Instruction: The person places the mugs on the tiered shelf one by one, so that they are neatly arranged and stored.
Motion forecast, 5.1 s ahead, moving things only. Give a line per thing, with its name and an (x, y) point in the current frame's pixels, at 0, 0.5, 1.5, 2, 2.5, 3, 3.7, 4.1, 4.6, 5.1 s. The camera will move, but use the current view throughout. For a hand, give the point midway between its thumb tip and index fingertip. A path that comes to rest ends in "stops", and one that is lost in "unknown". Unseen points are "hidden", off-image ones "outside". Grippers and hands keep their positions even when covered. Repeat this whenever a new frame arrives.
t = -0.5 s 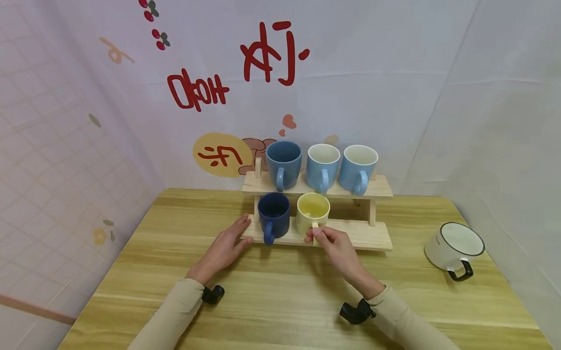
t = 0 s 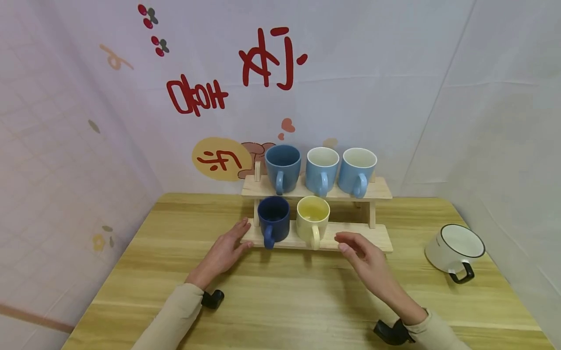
white mug with black rim and handle: (454, 249) (454, 249) (454, 249) (454, 249) (451, 247) (451, 244) (430, 235) (402, 232) (363, 229) (354, 226)
right hand: (339, 242) (438, 240) (485, 272) (473, 272) (459, 274) (467, 272) (450, 270) (421, 264) (380, 255) (366, 249)

